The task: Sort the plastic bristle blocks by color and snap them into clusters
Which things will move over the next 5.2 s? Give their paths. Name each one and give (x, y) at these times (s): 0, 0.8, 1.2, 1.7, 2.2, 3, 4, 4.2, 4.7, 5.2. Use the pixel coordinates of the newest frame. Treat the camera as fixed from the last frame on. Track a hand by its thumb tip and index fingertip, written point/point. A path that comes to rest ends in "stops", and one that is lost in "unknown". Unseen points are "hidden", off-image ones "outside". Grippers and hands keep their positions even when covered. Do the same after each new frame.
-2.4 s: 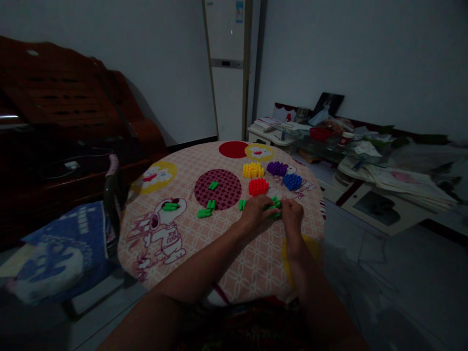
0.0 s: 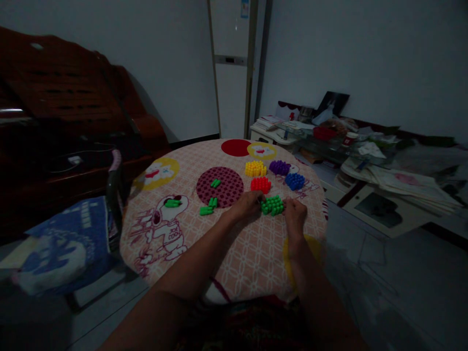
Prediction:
green bristle block: (214, 202) (214, 205) (214, 207) (266, 213) hidden hidden hidden hidden hidden hidden
green bristle block: (216, 183) (216, 183) (216, 183) (216, 183) (216, 183) (217, 184) hidden hidden hidden (264, 225)
left hand: (257, 206)/(264, 202) (240, 199)/(239, 194) (217, 202)/(215, 202) (263, 212)/(264, 212) (271, 214)/(272, 213) (219, 187)/(220, 181) (286, 207)/(281, 206) (287, 211)/(283, 208) (286, 211)/(285, 208) (278, 202)/(274, 198)

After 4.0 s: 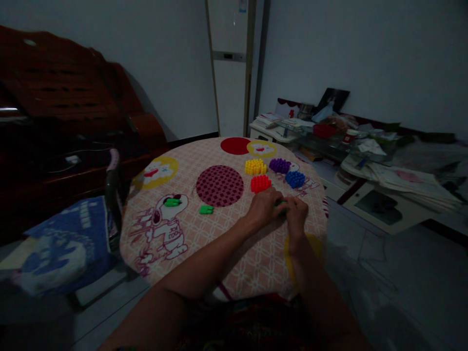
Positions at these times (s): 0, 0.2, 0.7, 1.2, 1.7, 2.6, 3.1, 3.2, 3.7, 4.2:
green bristle block: (206, 210) (206, 210) (206, 210) (206, 210) (204, 209) (236, 211) (237, 212) stops
left hand: (286, 205)/(281, 205) (287, 209)/(283, 206) (287, 209)/(285, 206) (278, 200)/(274, 196) (208, 213)/(208, 207) (240, 209)/(241, 205) (265, 227)/(261, 220) (265, 225)/(261, 218) (271, 217)/(266, 211) (272, 219)/(267, 215)

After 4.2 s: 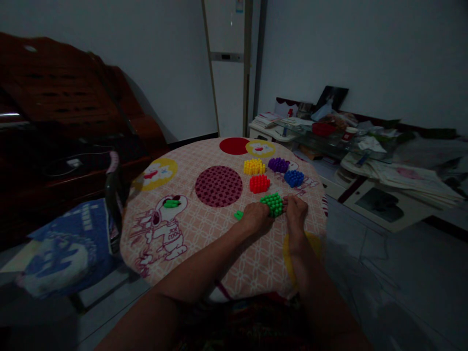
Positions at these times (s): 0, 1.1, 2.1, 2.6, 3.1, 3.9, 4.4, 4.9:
green bristle block: (238, 214) (247, 212) (254, 208) hidden hidden hidden hidden hidden
green bristle block: (171, 204) (171, 204) (171, 204) (171, 204) (171, 204) (225, 194) (260, 187) (266, 195)
left hand: (271, 219)/(266, 214) (245, 218)/(244, 214) (254, 212)/(256, 208) (265, 216)/(260, 207) (262, 215)/(258, 207) (186, 200)/(184, 198) (261, 193)/(265, 190) (266, 193)/(271, 193)

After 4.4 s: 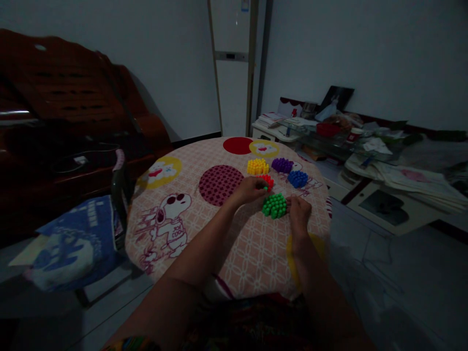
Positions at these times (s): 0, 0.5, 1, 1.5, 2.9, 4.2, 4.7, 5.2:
red block cluster: (267, 182) (267, 182) (267, 182) (267, 182) (227, 166) hidden hidden hidden
purple block cluster: (282, 166) (282, 166) (282, 166) (282, 166) (266, 165) hidden hidden hidden
green bristle block: (265, 187) (270, 195) hidden hidden hidden hidden hidden hidden
pile of mixed-color blocks: hidden hidden hidden hidden (229, 192) (221, 190) (221, 193) (220, 187)
left hand: (265, 193)/(268, 190) (269, 194)/(274, 193) (253, 183)/(259, 182) (289, 221)/(291, 211) (217, 173)/(213, 167) (210, 180)/(214, 172) (221, 161)/(215, 157) (239, 186)/(244, 179)
right hand: (292, 196)/(286, 200) (293, 196)/(286, 201) (293, 196)/(285, 200) (315, 180)/(317, 177) (265, 159)/(264, 162) (256, 165)/(255, 165) (256, 163)/(256, 165) (278, 164)/(279, 166)

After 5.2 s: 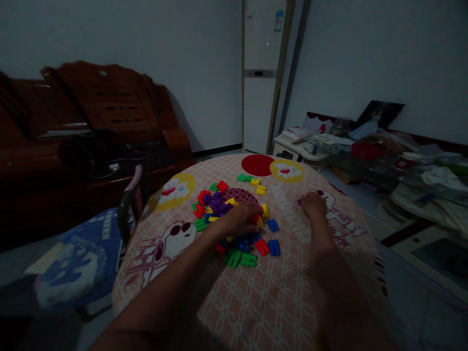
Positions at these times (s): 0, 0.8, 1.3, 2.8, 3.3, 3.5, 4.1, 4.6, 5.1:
yellow bristle block: hidden (253, 217) (254, 208) (281, 195) stops
yellow bristle block: (261, 190) (261, 190) (261, 190) (261, 190) (261, 190) (261, 190) (263, 190) (265, 189) (278, 193)
left hand: (254, 222)/(262, 212) (225, 201)/(234, 190) (240, 213)/(243, 206) (239, 204)/(240, 199) (239, 204)/(240, 199) (238, 204)/(240, 197) (261, 192)/(266, 188) (265, 193)/(263, 188) (272, 196)/(273, 190)
right hand: (304, 194)/(304, 195) (256, 204)/(254, 204) (251, 214)/(253, 213) (282, 197)/(283, 197) (283, 196)/(285, 194) (289, 190)/(290, 187) (292, 194)/(289, 193) stops

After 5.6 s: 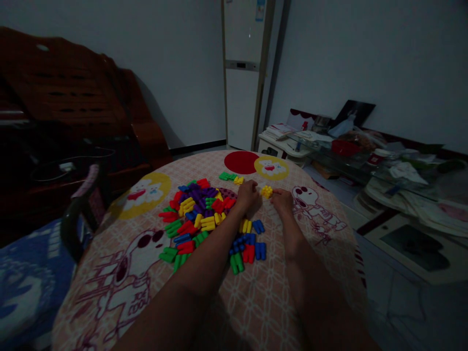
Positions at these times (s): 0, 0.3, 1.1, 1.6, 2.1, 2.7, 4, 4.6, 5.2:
yellow bristle block: (239, 180) (242, 179) (253, 191) (263, 193) stops
yellow bristle block: hidden hidden (188, 205) (188, 205) (190, 204) (193, 203) (260, 201) stops
left hand: (254, 193)/(256, 187) (245, 191)/(246, 185) (248, 191)/(251, 189) (259, 197)/(261, 191) (211, 196)/(216, 189) (187, 206)/(189, 204) (252, 197)/(255, 195) (241, 230)/(250, 223) (247, 211)/(250, 211)

